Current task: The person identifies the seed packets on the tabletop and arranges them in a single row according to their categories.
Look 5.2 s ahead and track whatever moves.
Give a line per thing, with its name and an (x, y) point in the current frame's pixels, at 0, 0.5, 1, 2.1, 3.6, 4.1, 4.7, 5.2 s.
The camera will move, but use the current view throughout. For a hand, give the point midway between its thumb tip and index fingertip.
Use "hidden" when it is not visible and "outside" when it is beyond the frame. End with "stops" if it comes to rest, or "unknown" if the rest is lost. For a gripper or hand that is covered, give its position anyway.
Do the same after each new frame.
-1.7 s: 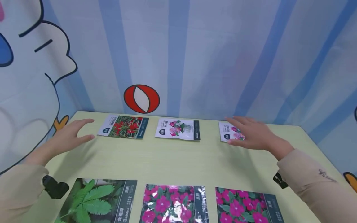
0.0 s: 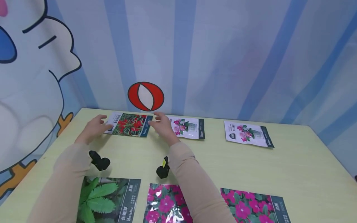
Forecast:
red flower seed packet: (129, 125) (128, 125) (126, 123) (134, 115) (111, 144) (109, 148) stops
left hand: (114, 120) (114, 121) (111, 119) (128, 112) (108, 133) (102, 137) (103, 133) (119, 125)
right hand: (153, 116) (149, 121) (149, 120) (149, 122) (131, 145) (129, 148) (132, 144) (147, 135)

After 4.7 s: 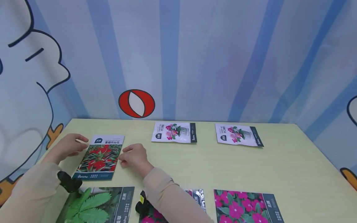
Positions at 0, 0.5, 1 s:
left hand: (95, 142) (111, 132) (123, 128)
right hand: (124, 151) (139, 141) (162, 131)

